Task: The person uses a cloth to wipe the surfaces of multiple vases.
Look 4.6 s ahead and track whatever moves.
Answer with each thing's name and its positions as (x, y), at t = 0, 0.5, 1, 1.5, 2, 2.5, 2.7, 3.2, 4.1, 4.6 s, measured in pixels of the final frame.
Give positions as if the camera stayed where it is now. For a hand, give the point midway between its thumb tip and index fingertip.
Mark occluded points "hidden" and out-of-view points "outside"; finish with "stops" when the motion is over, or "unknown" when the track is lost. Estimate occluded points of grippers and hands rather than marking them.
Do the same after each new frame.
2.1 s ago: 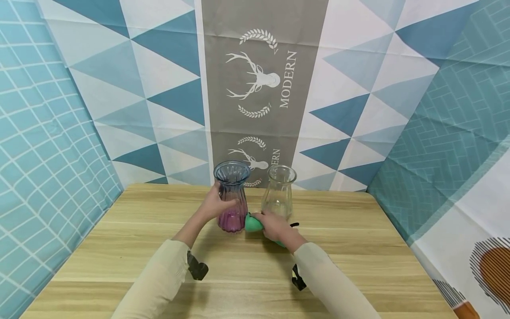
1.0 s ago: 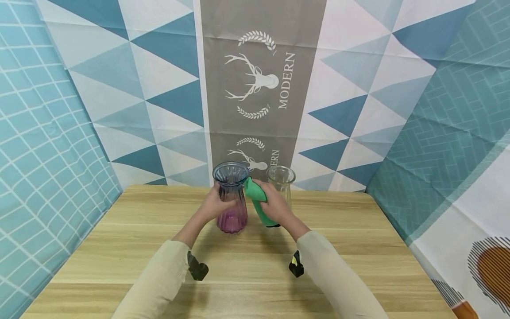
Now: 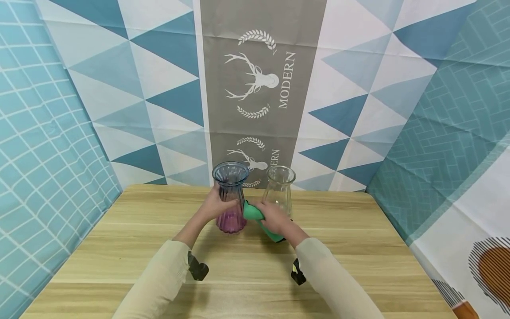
green cleaning cloth: (255, 214) (257, 221) (260, 220) (270, 218) (281, 215) (295, 213) (301, 211) (300, 208) (302, 204) (299, 202)
left hand: (229, 189) (227, 190) (224, 192) (214, 193) (213, 203) (223, 209) (230, 212) (252, 210) (265, 194) (267, 196)
right hand: (249, 212) (253, 219) (257, 217) (265, 216) (277, 213) (290, 210) (296, 208) (296, 205) (298, 202) (297, 199)

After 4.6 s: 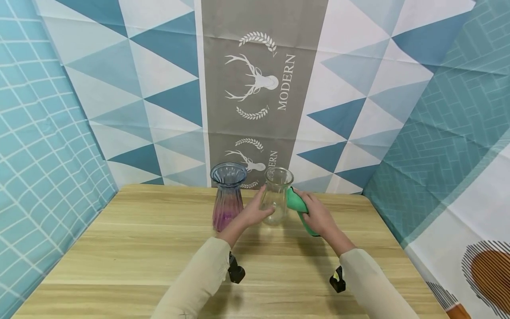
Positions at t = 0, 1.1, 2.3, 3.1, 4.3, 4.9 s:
green cleaning cloth: (297, 204) (291, 209) (296, 203) (292, 203) (297, 214) (296, 201)
right hand: (295, 201) (288, 209) (294, 202) (289, 203) (295, 214) (294, 199)

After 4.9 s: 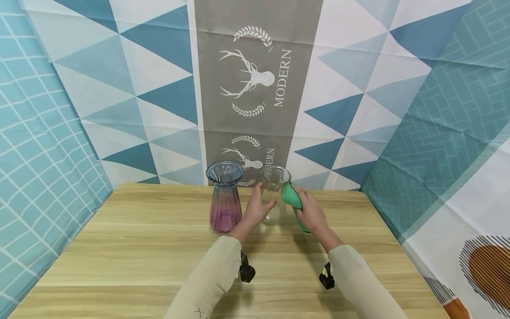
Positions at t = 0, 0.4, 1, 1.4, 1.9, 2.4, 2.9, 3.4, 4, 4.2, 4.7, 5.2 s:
green cleaning cloth: (293, 199) (291, 202) (291, 216) (295, 207) (293, 203) (291, 213) (294, 211) (293, 201) (290, 207) (291, 210) (291, 215) (295, 202)
right hand: (291, 197) (289, 202) (290, 215) (293, 205) (290, 202) (289, 212) (292, 210) (291, 201) (288, 207) (288, 211) (290, 214) (293, 201)

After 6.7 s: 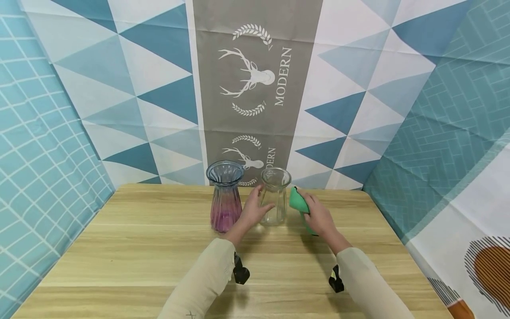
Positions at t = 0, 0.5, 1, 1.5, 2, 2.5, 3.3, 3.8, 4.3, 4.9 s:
green cleaning cloth: (299, 202) (295, 200) (292, 207) (292, 216) (292, 223) (298, 213) (294, 209) (295, 213) (296, 202) (295, 203)
right hand: (298, 202) (294, 198) (289, 207) (290, 216) (291, 223) (297, 212) (290, 208) (293, 212) (294, 202) (293, 202)

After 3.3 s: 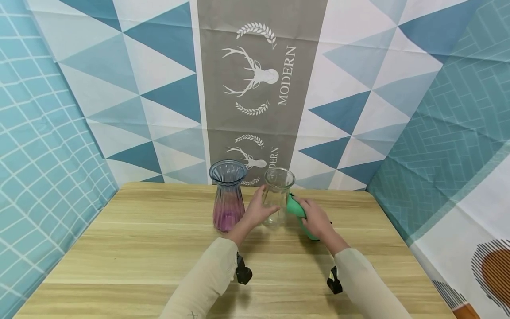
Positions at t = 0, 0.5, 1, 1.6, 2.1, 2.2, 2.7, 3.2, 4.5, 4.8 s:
right hand: (293, 208) (296, 212) (297, 202) (296, 202) (294, 212) (294, 214) (297, 215) (298, 199) (294, 217) (296, 217)

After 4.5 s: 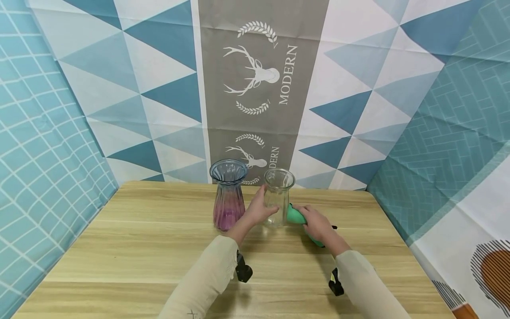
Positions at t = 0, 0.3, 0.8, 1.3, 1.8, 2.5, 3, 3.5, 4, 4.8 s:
green cleaning cloth: (296, 216) (299, 216) (302, 203) (299, 202) (298, 209) (297, 219) (302, 209) (300, 201) (298, 207) (299, 211)
right hand: (294, 216) (296, 216) (299, 201) (295, 198) (294, 207) (295, 220) (300, 209) (298, 199) (295, 206) (296, 211)

